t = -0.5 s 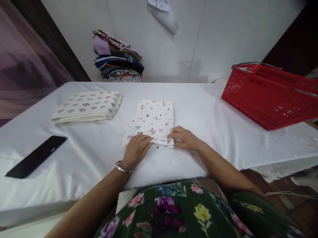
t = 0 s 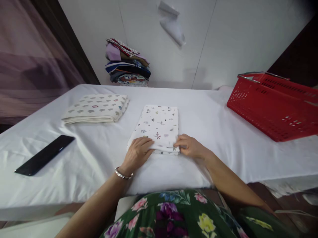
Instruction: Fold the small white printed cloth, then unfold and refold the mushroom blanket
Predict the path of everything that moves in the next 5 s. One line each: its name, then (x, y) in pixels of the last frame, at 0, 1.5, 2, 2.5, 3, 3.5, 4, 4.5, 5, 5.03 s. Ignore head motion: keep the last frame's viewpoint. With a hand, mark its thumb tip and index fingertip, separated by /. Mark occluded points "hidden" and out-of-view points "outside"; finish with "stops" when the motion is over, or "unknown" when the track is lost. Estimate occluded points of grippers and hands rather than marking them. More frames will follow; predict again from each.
small white printed cloth: (158, 128) (156, 130) (156, 130) (155, 130) (155, 130) (159, 136) (159, 135) (160, 135) (157, 132) (157, 133)
left hand: (152, 149)/(155, 143) (130, 149)/(133, 141) (126, 150)/(131, 143) (124, 150)/(129, 144) (138, 137)/(141, 131) (152, 114)/(149, 110) (149, 107)/(147, 107) (148, 106)/(146, 108) (145, 123)/(142, 118) (144, 125)/(142, 119)
right hand: (183, 149)/(173, 148) (179, 152)/(170, 150) (174, 156)/(174, 160) (172, 154)/(177, 159) (172, 154)/(175, 160) (161, 117)/(162, 111) (163, 115)/(167, 109) stops

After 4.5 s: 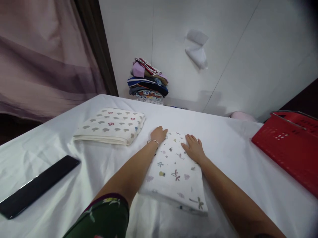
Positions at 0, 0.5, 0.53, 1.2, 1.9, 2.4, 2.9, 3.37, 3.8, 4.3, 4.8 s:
small white printed cloth: (175, 168) (175, 166) (175, 166) (175, 166) (177, 155) (178, 152) (181, 153) (182, 149) stops
left hand: (167, 129)/(163, 131) (164, 155)/(161, 145) (163, 158)/(160, 147) (176, 213)/(183, 191) (159, 171)/(168, 167) (171, 188)/(186, 181) (184, 194)/(190, 176) (189, 172)/(190, 167) (188, 168)/(187, 163) (189, 169)/(187, 163) (191, 170)/(189, 164)
right hand: (183, 144)/(185, 136) (183, 143)/(185, 136) (183, 143)/(185, 136) (191, 143)/(192, 137) (199, 144)/(199, 140) (200, 143)/(200, 141) (208, 142)/(207, 144) (209, 143)/(206, 146) (208, 152)/(205, 148) (208, 148)/(205, 148) (207, 149)/(205, 144)

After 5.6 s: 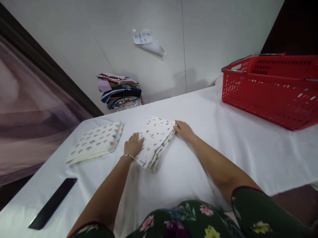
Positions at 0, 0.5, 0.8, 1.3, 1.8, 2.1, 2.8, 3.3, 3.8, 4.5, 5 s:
left hand: (143, 139)/(139, 134) (152, 130)/(147, 124) (161, 124)/(156, 119) (164, 126)/(160, 121) (169, 131)/(167, 131) (169, 132)/(167, 131) (166, 131)/(165, 131) (156, 125)/(152, 124) (148, 129)/(143, 127) (147, 131)/(142, 131) (151, 136)/(148, 131)
right hand: (175, 127)/(175, 125) (175, 126)/(175, 122) (175, 126)/(175, 121) (177, 123)/(175, 120) (179, 127)/(176, 120) (177, 130)/(174, 125) (178, 131)/(173, 129) (175, 130)/(174, 131) (179, 130)/(177, 130) (171, 139)/(171, 141) (170, 145)/(170, 145)

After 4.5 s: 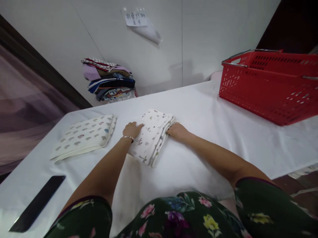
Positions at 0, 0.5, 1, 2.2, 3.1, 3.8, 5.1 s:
left hand: (143, 124)/(137, 125) (147, 130)/(143, 124) (149, 138)/(147, 131) (161, 153)/(161, 141) (155, 145)/(155, 149) (158, 150)/(158, 153) (123, 128)/(120, 124)
right hand: (169, 133)/(168, 135) (167, 139)/(167, 139) (164, 145)/(164, 145) (176, 118)/(176, 121) (174, 119)/(176, 120) (173, 121)/(171, 118) unknown

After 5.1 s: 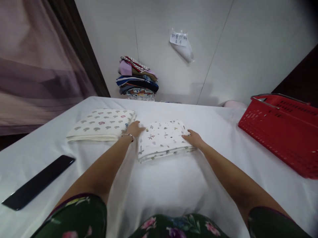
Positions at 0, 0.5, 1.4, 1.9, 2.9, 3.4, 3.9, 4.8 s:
left hand: (143, 128)/(141, 123) (155, 155)/(153, 151) (151, 160)/(152, 156) (144, 159)/(144, 158) (143, 145)/(137, 137) (140, 135)/(131, 131) (143, 127)/(138, 128) (144, 124)/(138, 118)

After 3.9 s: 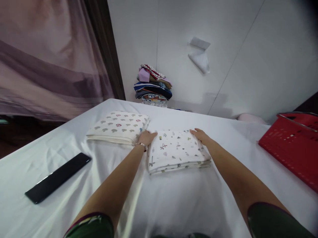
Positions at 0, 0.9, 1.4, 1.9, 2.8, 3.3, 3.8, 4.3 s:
left hand: (157, 133)/(152, 134) (159, 130)/(153, 124) (167, 143)/(164, 136) (165, 154)/(165, 145) (153, 162)/(163, 157) (153, 154)/(162, 143) (160, 167)/(167, 155) (161, 159)/(171, 148)

